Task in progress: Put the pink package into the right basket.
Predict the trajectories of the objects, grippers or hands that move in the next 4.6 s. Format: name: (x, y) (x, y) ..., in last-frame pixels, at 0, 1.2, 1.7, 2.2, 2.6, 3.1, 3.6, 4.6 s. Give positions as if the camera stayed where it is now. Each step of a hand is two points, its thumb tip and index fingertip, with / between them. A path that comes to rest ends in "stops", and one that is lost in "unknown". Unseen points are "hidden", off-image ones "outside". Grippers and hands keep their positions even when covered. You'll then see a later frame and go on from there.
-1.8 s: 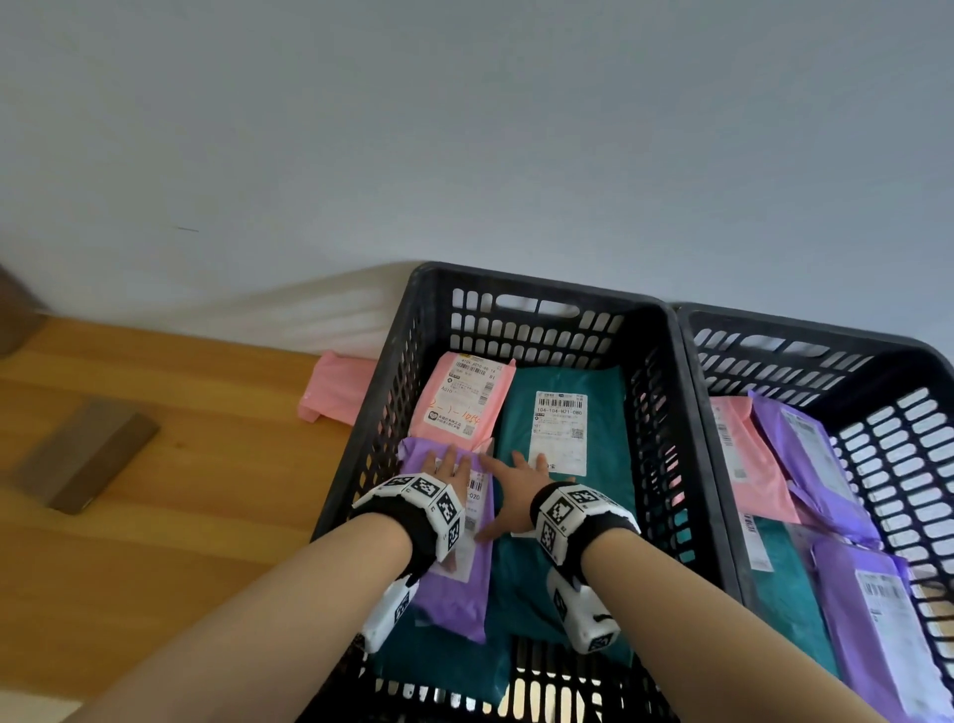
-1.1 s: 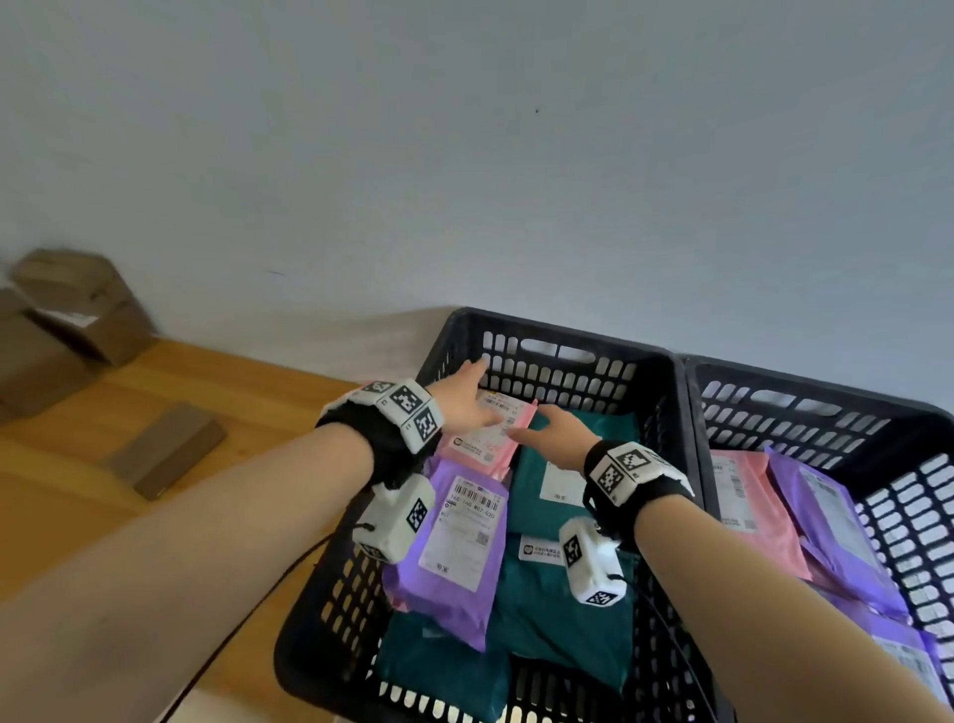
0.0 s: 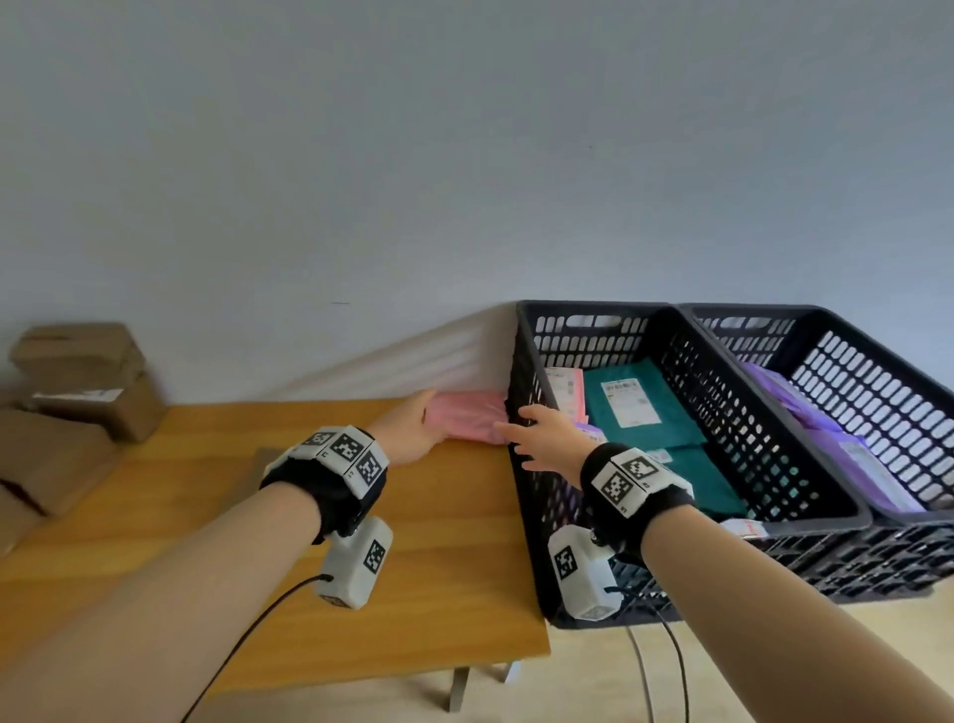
pink mailer package: (468, 416) (468, 416) (463, 410) (430, 389) (373, 358) (235, 394) (92, 433) (160, 391)
left hand: (452, 424)/(439, 387) (421, 437)/(408, 412) (421, 438)/(428, 421) (393, 415)/(398, 389) (335, 362)/(332, 351) (131, 379)/(133, 411) outside (68, 415)/(68, 368)
right hand: (495, 426)/(513, 419) (472, 424)/(510, 419) (480, 432)/(509, 415) (458, 419)/(480, 399) (415, 405)/(435, 358) (284, 416)/(332, 367) (160, 447)/(265, 360) (173, 403)/(210, 365)

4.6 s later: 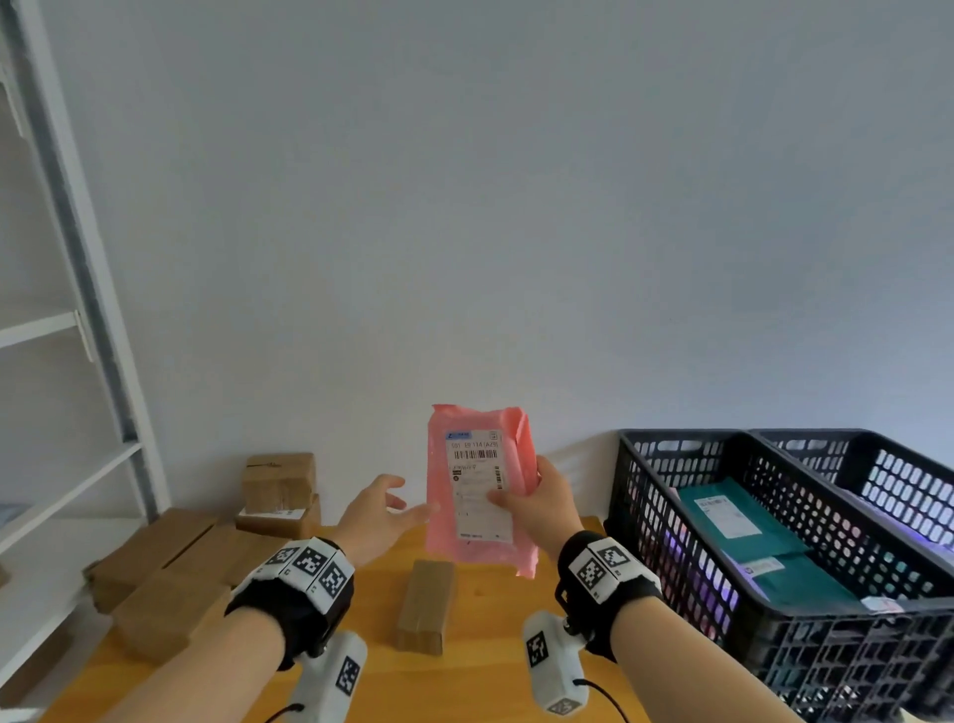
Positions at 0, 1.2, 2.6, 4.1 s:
pink mailer package: (480, 486) (427, 427) (695, 642) outside
left hand: (437, 500)/(407, 474) (400, 471)/(398, 444) (672, 678)/(662, 628) outside
right hand: (490, 494)/(507, 469) (464, 461)/(475, 407) (750, 708)/(753, 634) outside

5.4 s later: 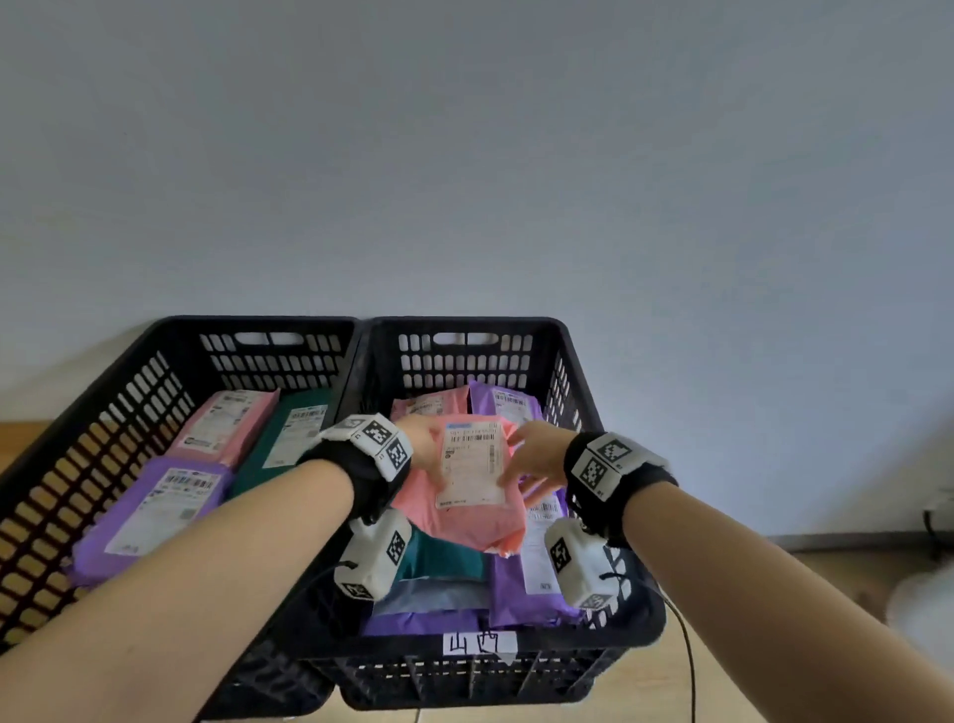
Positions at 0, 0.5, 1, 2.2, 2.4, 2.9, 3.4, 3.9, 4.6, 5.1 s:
pink mailer package: (468, 480) (458, 513) (449, 524) (440, 528) stops
left hand: (445, 489)/(450, 438) (426, 520)/(427, 467) (446, 535)/(437, 471) (465, 504)/(459, 467) (464, 504)/(457, 469) (465, 501)/(459, 467) (455, 491)/(453, 460) (458, 483)/(459, 451) (456, 478)/(453, 446) (447, 458)/(442, 415)
right hand: (506, 485)/(499, 460) (497, 514)/(491, 478) (482, 525)/(480, 473) (467, 527)/(476, 453) (465, 528)/(472, 456) (467, 524)/(474, 456) (467, 472)/(481, 473) (470, 461)/(477, 450) (476, 463)/(487, 430) (474, 439)/(488, 410)

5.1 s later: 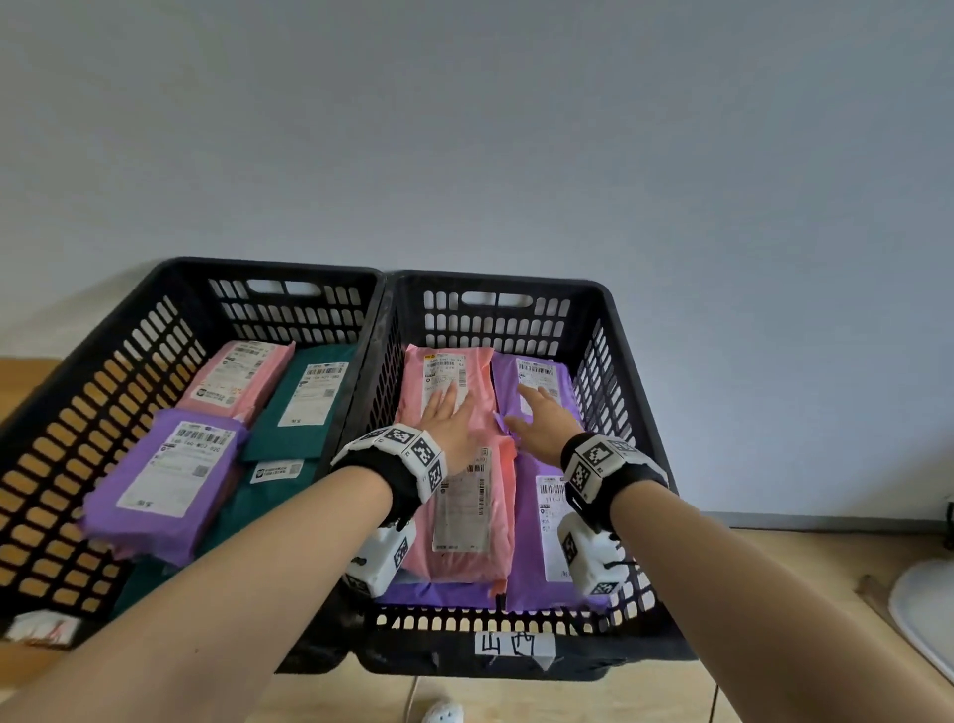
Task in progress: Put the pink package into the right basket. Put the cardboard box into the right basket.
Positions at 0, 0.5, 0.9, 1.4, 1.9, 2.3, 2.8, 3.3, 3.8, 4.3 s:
left hand: (476, 433)/(471, 385) (427, 381)/(394, 330) (123, 466)/(69, 390) outside outside outside outside outside outside outside
right hand: (505, 414)/(520, 381) (447, 364)/(462, 322) (209, 405)/(237, 346) outside outside outside outside outside outside outside

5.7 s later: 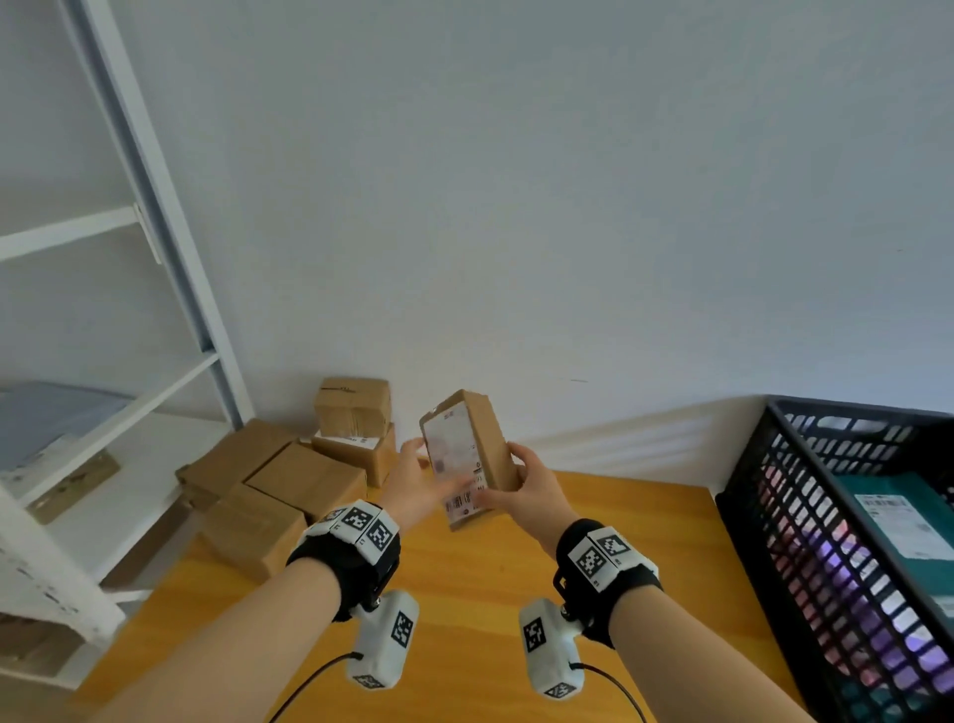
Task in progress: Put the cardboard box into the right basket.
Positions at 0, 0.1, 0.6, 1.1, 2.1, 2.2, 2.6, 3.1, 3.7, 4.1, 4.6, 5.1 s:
small flat cardboard box: (468, 458) (467, 465) (477, 465) (496, 379) (457, 354) (461, 373) (563, 481) outside outside outside outside outside
left hand: (475, 472)/(433, 435) (467, 476)/(428, 400) (459, 484)/(444, 443) (476, 386)/(461, 365) (426, 366)/(419, 310) (433, 384)/(427, 325) (532, 489)/(540, 426) outside/(814, 629) outside outside outside outside
right hand: (470, 496)/(503, 445) (474, 506)/(497, 455) (496, 471)/(523, 414) (511, 401)/(531, 356) (487, 378)/(492, 324) (492, 397)/(498, 344) (573, 514)/(611, 462) outside outside outside outside outside

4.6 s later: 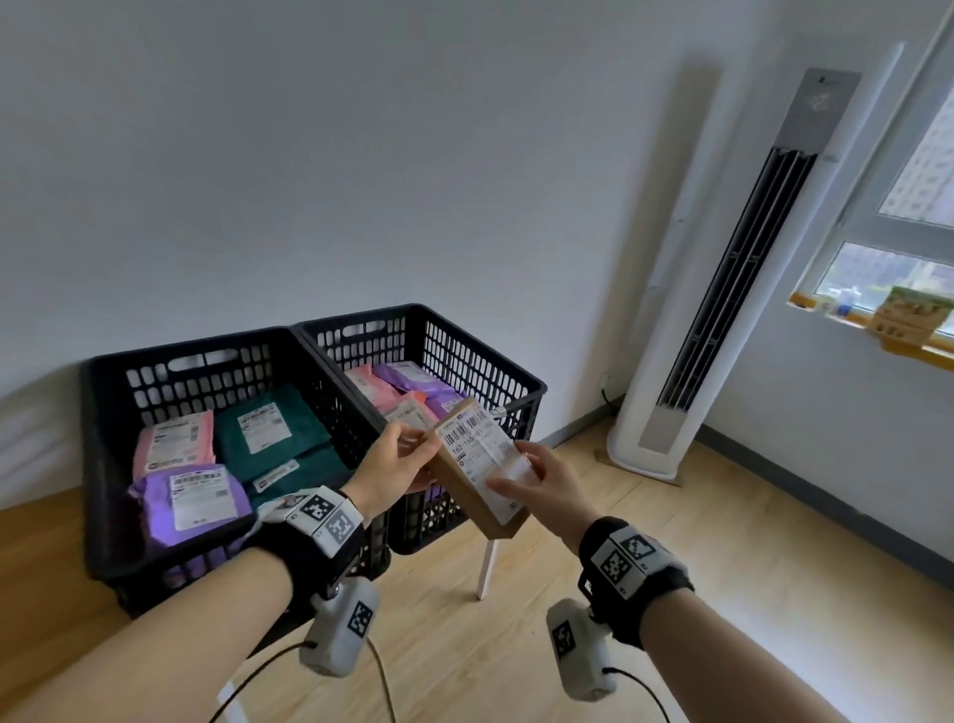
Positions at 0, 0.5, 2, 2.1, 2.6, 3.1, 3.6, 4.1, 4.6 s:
small flat cardboard box: (480, 468) (486, 360) (391, 359) (393, 365) (353, 390) (334, 400) stops
left hand: (438, 438)/(426, 440) (471, 333)/(457, 337) (396, 340)/(384, 322) (398, 347)/(386, 331) (361, 373)/(351, 373) (348, 381)/(328, 375) (365, 392)/(334, 375) (357, 388)/(330, 380) (358, 378)/(346, 379)
right hand: (489, 482)/(512, 445) (509, 393)/(515, 338) (397, 355)/(403, 347) (392, 362)/(401, 357) (376, 374)/(375, 364) (367, 383)/(356, 368) (362, 395)/(342, 376) (363, 401)/(338, 381) (362, 362)/(350, 350)

